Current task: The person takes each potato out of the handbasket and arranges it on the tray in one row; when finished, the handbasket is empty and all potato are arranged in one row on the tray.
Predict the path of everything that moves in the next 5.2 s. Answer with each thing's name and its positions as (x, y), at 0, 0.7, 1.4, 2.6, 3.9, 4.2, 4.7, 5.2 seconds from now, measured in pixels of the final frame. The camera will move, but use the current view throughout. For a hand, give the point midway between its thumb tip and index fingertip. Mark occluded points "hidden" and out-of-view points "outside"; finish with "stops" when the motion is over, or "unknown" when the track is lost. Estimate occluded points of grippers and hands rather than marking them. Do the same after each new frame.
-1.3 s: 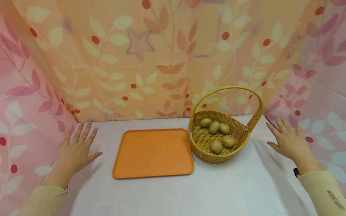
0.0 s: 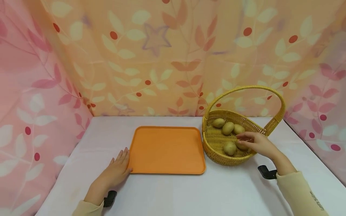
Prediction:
speckled yellow potato: (230, 148) (230, 148) (228, 148) (209, 134) (148, 147) (140, 145) (136, 148) (135, 151)
right hand: (238, 140) (233, 143) (226, 149) (209, 133) (144, 148) (135, 146) (132, 149) (132, 152)

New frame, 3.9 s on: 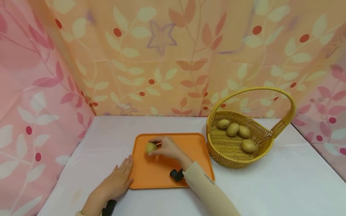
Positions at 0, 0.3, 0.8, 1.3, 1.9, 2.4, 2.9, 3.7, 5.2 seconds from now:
speckled yellow potato: (151, 148) (143, 146) (139, 148) (138, 152) stops
right hand: (147, 148) (138, 147) (135, 149) (134, 153) (153, 142) (191, 139) (230, 134) (246, 137) (242, 144)

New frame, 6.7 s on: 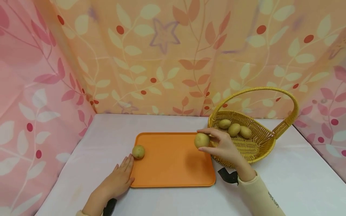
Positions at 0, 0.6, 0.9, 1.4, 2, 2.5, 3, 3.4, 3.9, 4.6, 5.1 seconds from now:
plump yellow potato: (202, 141) (176, 147) (168, 149) (157, 150) (151, 150) stops
right hand: (198, 142) (171, 148) (163, 149) (152, 151) (146, 150) (147, 150) (156, 144) (166, 139) (193, 136) (235, 126) (249, 122)

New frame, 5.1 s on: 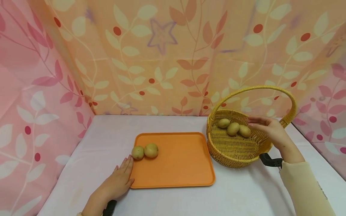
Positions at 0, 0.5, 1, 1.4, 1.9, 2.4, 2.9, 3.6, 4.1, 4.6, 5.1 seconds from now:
oval yellow potato: (244, 131) (244, 131) (244, 131) (245, 133) (244, 134) (244, 134) (245, 128) (241, 126) (234, 127) (217, 137) (203, 142)
right hand: (248, 121) (252, 114) (245, 121) (244, 127) (240, 132) (241, 134) (242, 126) (240, 123) (232, 126) (214, 136) (200, 142)

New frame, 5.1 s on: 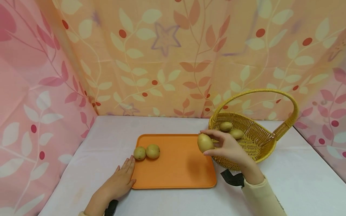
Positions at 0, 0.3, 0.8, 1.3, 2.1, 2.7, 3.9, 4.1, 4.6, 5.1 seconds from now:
oval yellow potato: (205, 143) (198, 145) (186, 146) (173, 148) (167, 151) stops
right hand: (202, 143) (194, 146) (182, 147) (169, 149) (163, 150) (165, 150) (182, 140) (190, 138) (217, 131) (231, 122)

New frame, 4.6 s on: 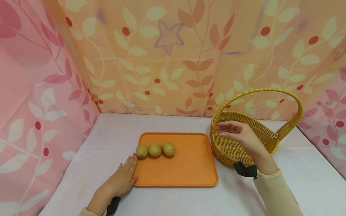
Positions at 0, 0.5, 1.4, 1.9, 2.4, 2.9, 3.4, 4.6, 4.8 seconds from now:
oval yellow potato: (239, 133) (239, 133) (239, 133) (239, 133) (238, 138) (237, 139) (232, 128) (203, 130) (193, 133)
right hand: (219, 131) (234, 121) (244, 123) (245, 128) (239, 134) (236, 139) (234, 129) (203, 130) (192, 133)

